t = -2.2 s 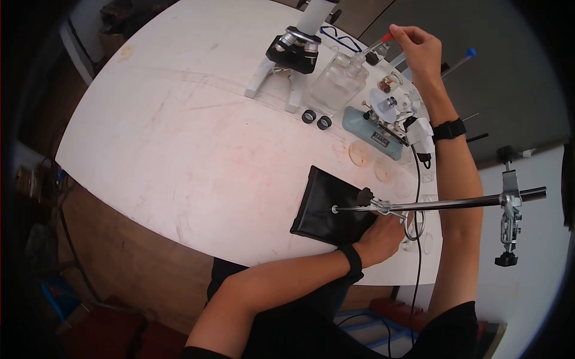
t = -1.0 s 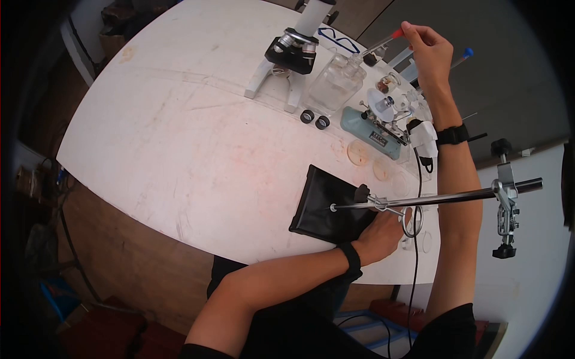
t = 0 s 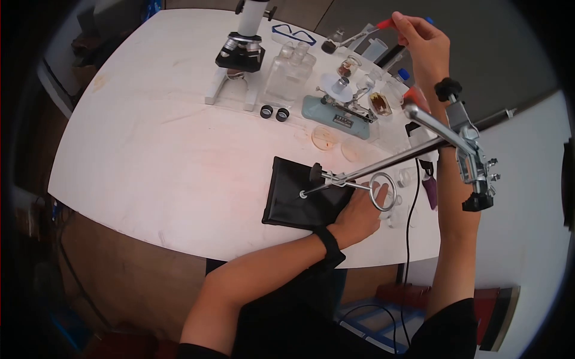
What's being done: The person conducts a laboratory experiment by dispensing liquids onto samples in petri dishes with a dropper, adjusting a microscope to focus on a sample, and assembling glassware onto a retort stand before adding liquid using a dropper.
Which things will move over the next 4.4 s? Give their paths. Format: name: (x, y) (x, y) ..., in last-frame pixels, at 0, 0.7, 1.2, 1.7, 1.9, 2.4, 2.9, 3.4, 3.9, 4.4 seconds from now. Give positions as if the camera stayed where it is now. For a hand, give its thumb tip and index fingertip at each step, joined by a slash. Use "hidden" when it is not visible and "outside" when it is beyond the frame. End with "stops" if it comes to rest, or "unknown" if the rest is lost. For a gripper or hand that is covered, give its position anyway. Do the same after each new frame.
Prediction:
glass dropper with red bulb: (367, 31) (441, 211) (433, 212) (454, 172) (437, 170) (422, 173) stops
round clear glass bottle: (388, 199) (386, 206) (385, 207) (386, 205) (386, 205) (385, 206) (387, 208) (404, 215) stops
small clear glass beaker: (396, 218) (396, 218) (396, 218) (396, 218) (396, 218) (396, 218) (406, 216) (417, 220) (419, 219) (422, 218)
right hand: (395, 19)/(393, 22) (458, 203)/(455, 204) (448, 205)/(445, 207) (472, 168)/(467, 169) (449, 163)/(446, 166) (439, 193)/(442, 185) (400, 230)/(416, 207) (408, 227)/(423, 210) (432, 208)/(439, 187) (403, 149)/(400, 141)

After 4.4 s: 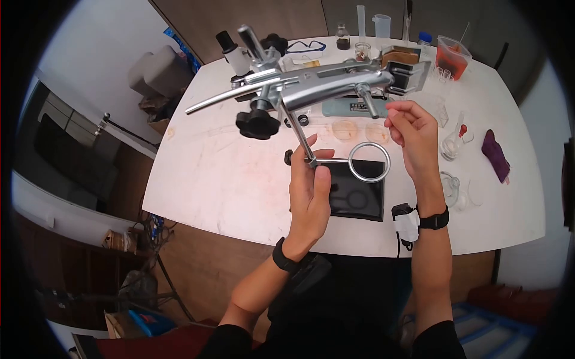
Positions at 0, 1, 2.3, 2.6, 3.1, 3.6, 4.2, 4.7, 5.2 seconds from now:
retort stand with ring and clamp: (311, 161) (196, 125) (187, 95) stops
round clear glass bottle: (448, 188) (448, 188) (448, 188) (448, 188) (448, 188) (444, 189) (425, 178) (234, 145) (198, 140)
small clear glass beaker: (469, 195) (469, 195) (469, 195) (469, 195) (469, 195) (469, 195) (469, 195) (471, 196) (459, 189)
left hand: (325, 165)/(314, 138) (170, 117)/(192, 127) (174, 85)/(183, 88) (176, 87)/(187, 85) (252, 123)/(244, 107) (438, 210)/(440, 156) (420, 201)/(414, 140) (248, 158)/(216, 127) (209, 145)/(181, 136)
right hand: (391, 112)/(386, 105) (395, 117)/(391, 114) (386, 123)/(385, 123) (390, 123)/(388, 123) (392, 126)/(389, 123) (486, 203)/(502, 181) (461, 205)/(479, 179) (462, 200)/(477, 183) (453, 195)/(466, 175)

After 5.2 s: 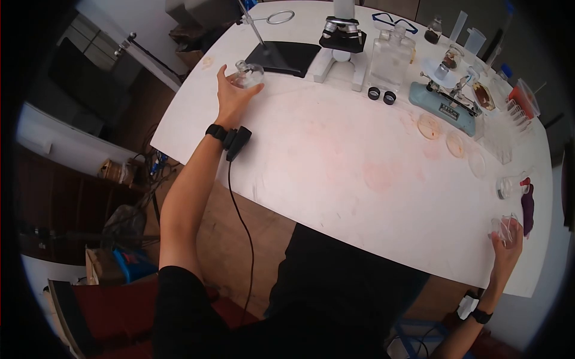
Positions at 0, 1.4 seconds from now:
small clear glass beaker: (503, 230) (275, 70)
right hand: (496, 232)/(510, 219) (271, 85)/(281, 62)

